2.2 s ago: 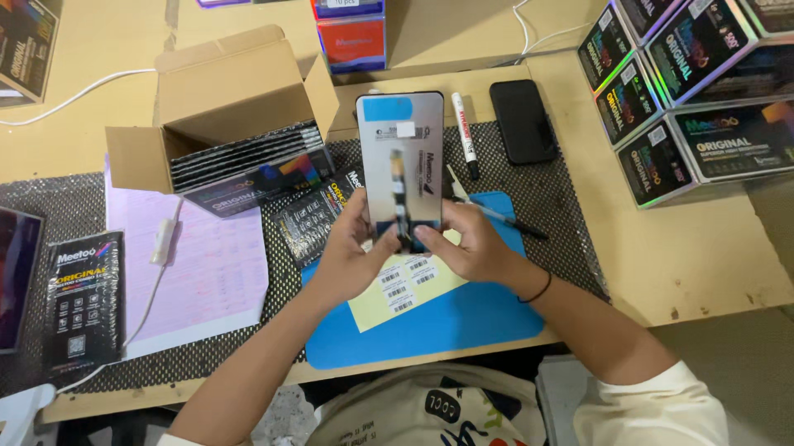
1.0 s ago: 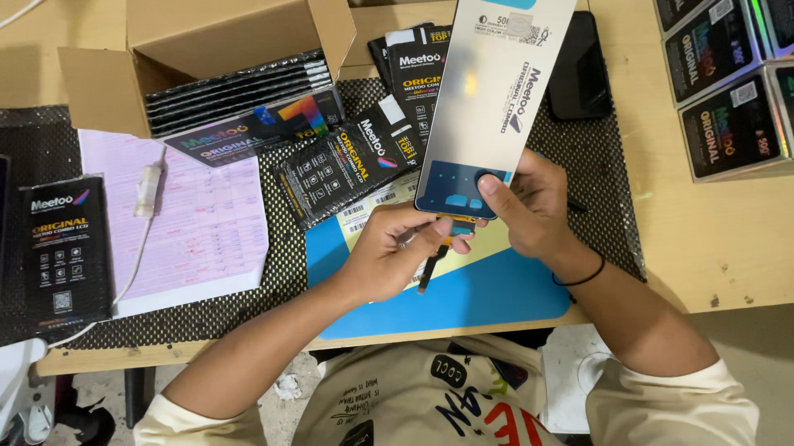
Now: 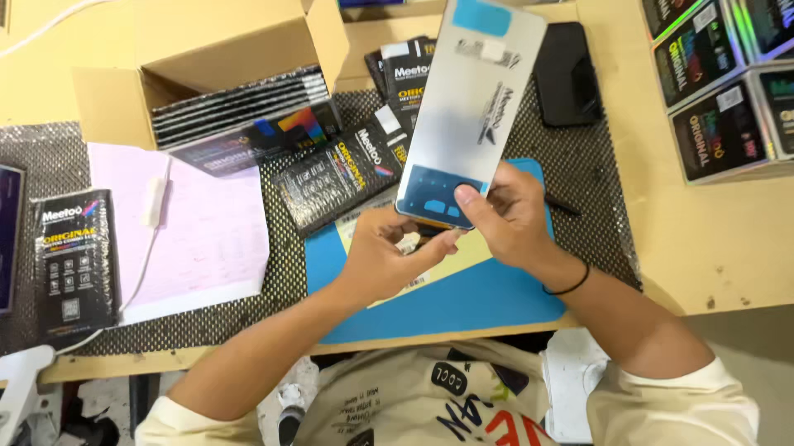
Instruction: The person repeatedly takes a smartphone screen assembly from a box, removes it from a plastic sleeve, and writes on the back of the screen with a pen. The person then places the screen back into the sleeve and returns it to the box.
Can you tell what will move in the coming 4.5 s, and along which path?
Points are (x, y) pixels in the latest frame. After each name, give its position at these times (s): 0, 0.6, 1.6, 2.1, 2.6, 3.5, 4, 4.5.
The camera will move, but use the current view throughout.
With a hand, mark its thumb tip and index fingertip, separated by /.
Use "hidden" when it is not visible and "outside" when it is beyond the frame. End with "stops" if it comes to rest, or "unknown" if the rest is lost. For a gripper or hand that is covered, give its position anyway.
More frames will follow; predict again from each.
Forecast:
phone screen assembly: (469, 114) (470, 113) (572, 52) (567, 60) (503, 94) (419, 174) (390, 185) (398, 130)
left hand: (456, 239)/(461, 212) (458, 233)/(457, 241) (440, 224)/(450, 196) (452, 263)/(465, 260) (450, 263)/(468, 255) (444, 238)/(441, 225) (347, 222)/(349, 207) (318, 154)/(310, 139)
right hand: (473, 190)/(477, 204) (465, 168)/(471, 181) (549, 95)/(542, 110) (555, 90)/(544, 98) (495, 133)/(491, 145) (462, 185)/(447, 209) (433, 199)/(433, 153) (472, 138)/(469, 141)

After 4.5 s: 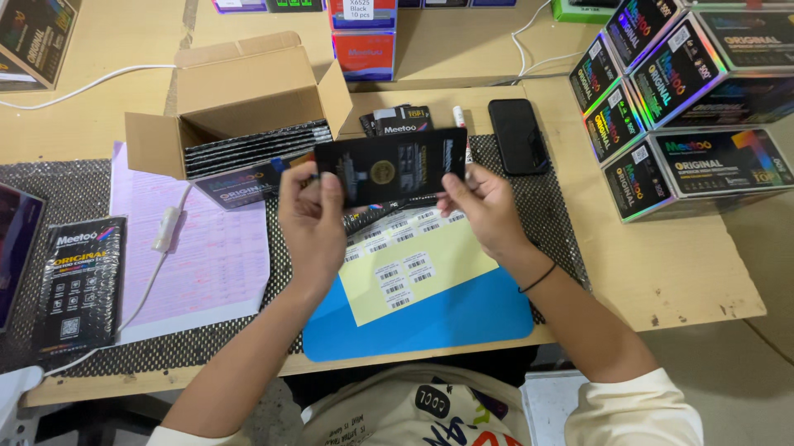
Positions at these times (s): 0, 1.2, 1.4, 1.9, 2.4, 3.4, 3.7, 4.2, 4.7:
phone screen assembly: (391, 167) (385, 136) (357, 116) (409, 129) (407, 124) (399, 141) (428, 202) (427, 213) (426, 220)
clear printed protective film: (391, 167) (388, 200) (386, 203) (445, 212) (415, 213) (426, 171) (438, 194) (434, 198) (429, 199)
left hand: (330, 180)/(323, 170) (372, 210)/(362, 204) (355, 186)/(338, 169) (369, 211)/(351, 168) (368, 214)/(355, 169) (375, 200)/(373, 178) (391, 229)/(399, 215) (370, 193)/(337, 220) (369, 190)/(352, 225)
right hand: (448, 177)/(446, 180) (404, 252)/(404, 248) (449, 247)/(451, 232) (528, 204)/(529, 192) (490, 227)/(493, 215) (518, 165)/(508, 171) (509, 154)/(503, 166) (509, 155)/(499, 170) (519, 161)/(503, 176)

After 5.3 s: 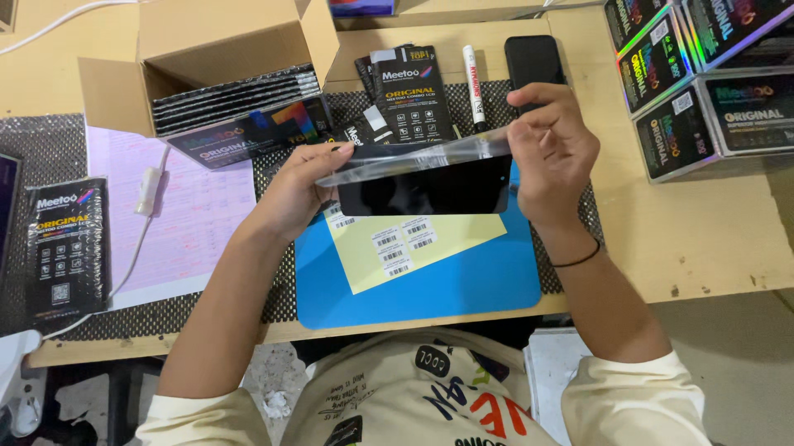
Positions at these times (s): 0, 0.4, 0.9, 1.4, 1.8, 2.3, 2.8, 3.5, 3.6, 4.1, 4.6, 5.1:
phone screen assembly: (424, 182) (431, 165) (416, 135) (396, 116) (413, 107) (411, 106) (421, 116) (447, 196) (447, 212) (368, 131) (370, 136) (373, 139)
clear printed protective film: (419, 157) (431, 157) (427, 129) (396, 113) (413, 107) (411, 106) (421, 116) hidden hidden hidden hidden hidden
left hand: (352, 150)/(367, 167) (364, 155)/(383, 176) (354, 132)/(381, 154) (329, 129)/(362, 141) (361, 147)/(385, 133) (357, 149)/(376, 124) (343, 145)/(376, 138) (386, 165)/(438, 246) (408, 217)/(405, 260) (373, 157)/(357, 116) (370, 158)/(361, 122) (374, 158)/(368, 135)
right hand: (519, 118)/(512, 135) (506, 106)/(503, 116) (513, 99)/(505, 110) (504, 100)/(489, 109) (404, 215)/(383, 173) (445, 148)/(435, 95) (489, 106)/(523, 53) (472, 143)/(481, 133) (451, 164)/(459, 151) (414, 224)/(409, 212) (412, 244)/(416, 237) (413, 251)/(423, 234)

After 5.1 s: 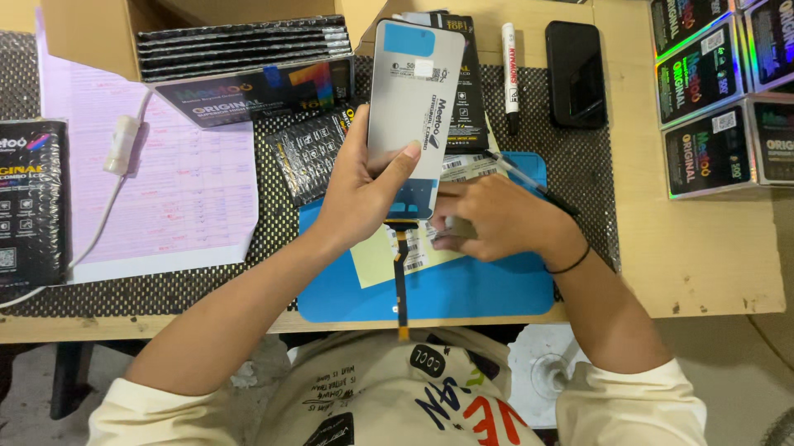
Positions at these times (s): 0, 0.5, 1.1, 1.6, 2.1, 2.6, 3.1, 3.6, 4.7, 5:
phone screen assembly: (414, 121) (411, 122) (454, 164) (472, 159) (436, 170) (395, 141) (410, 143) (437, 159) stops
clear pen with black grip: (536, 186) hidden hidden hidden hidden (526, 182) (609, 159) (548, 190) (549, 209) (548, 208)
small white barcode sticker: hidden (469, 226) (455, 175) (461, 170) (439, 176) (398, 138) (412, 141) (440, 157) (447, 168) (448, 168)
left hand: (414, 145)/(408, 115) (409, 140)/(410, 115) (446, 208)/(441, 163) (445, 203)/(446, 161) (420, 162)/(436, 172) (366, 127)/(382, 87) (425, 155)/(387, 95) (451, 186)/(433, 128) (459, 201)/(437, 139) (461, 198)/(440, 141)
right hand: (431, 248)/(441, 229) (461, 232)/(469, 232) (460, 174)/(469, 140) (473, 163)/(516, 124) (493, 175)/(480, 171) (531, 202)/(529, 173) (592, 141)/(587, 138) (474, 177)/(495, 176) (489, 158)/(509, 191) (488, 157)/(506, 190)

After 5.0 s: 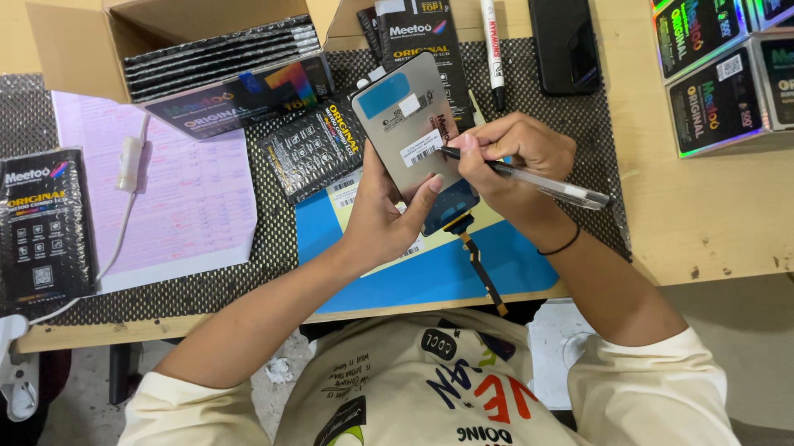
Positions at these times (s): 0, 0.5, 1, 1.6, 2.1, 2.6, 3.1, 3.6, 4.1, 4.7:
phone screen assembly: (416, 142) (416, 142) (413, 146) (416, 146) (401, 143) (425, 164) (477, 106) (534, 43) (541, 45) (526, 57)
black Meetoo bubble sleeve: (320, 149) (320, 149) (320, 149) (320, 149) (320, 149) (320, 149) (342, 128) (390, 151) (383, 159) (366, 152)
clear pen with black grip: (526, 177) (528, 177) (528, 167) (521, 178) (502, 90) (506, 118) (512, 152) stops
small white barcode sticker: (422, 149) (422, 148) (418, 149) (419, 149) (402, 135) (427, 158) (485, 99) (554, 38) (561, 42) (548, 50)
left hand: (439, 177)/(411, 122) (438, 178)/(411, 128) (435, 175)/(416, 128) (440, 173)/(423, 127) (383, 136)/(394, 110) (404, 148)/(422, 138) (389, 153)/(358, 114) (429, 197)/(380, 123) (417, 200)/(388, 92) (416, 174)/(386, 71)
right hand: (459, 133)/(482, 164) (463, 131)/(487, 165) (470, 127)/(490, 161) (466, 125)/(485, 165) (490, 106)/(514, 83) (467, 133)/(459, 63) (522, 62)/(530, 30) (612, 44)/(646, 12) (630, 36)/outside (616, 35)/outside

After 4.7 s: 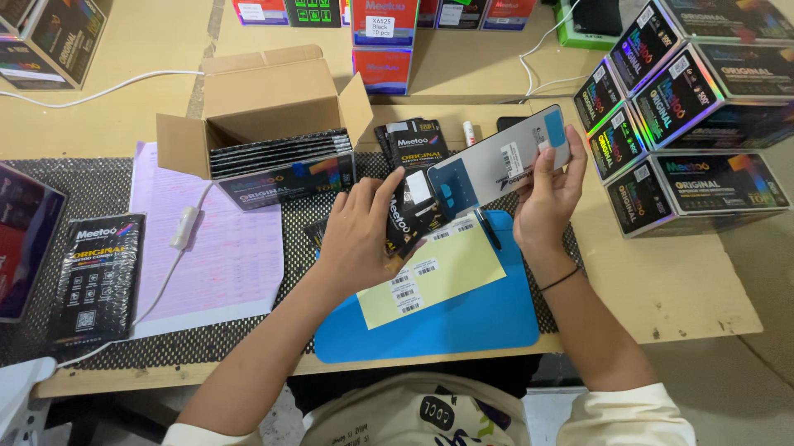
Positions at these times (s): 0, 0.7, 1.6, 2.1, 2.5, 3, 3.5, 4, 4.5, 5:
phone screen assembly: (496, 164) (458, 173) hidden hidden hidden hidden hidden hidden hidden hidden
black Meetoo bubble sleeve: (385, 221) (388, 211) (269, 100) hidden hidden hidden hidden hidden hidden hidden
black Meetoo bubble sleeve: (416, 149) (416, 149) (416, 149) (432, 167) (432, 174) (431, 172) (435, 151) (401, 200) (388, 215) (370, 205)
left hand: (419, 240)/(401, 168) (423, 235)/(389, 161) (291, 109)/(278, 86) (353, 140)/(344, 137) (392, 191)/(378, 201) (408, 208)/(398, 213) (392, 199)/(385, 187) (421, 233)/(378, 162) (403, 217)/(422, 186) (400, 250)/(397, 162)
right hand: (555, 153)/(575, 130) (479, 177)/(498, 145) (438, 199)/(451, 181) (457, 186)/(471, 179) (467, 191)/(473, 189) (444, 198)/(467, 189) (470, 181)/(483, 185) (462, 253)/(466, 203) (449, 219)/(445, 210) (547, 131)/(565, 125)

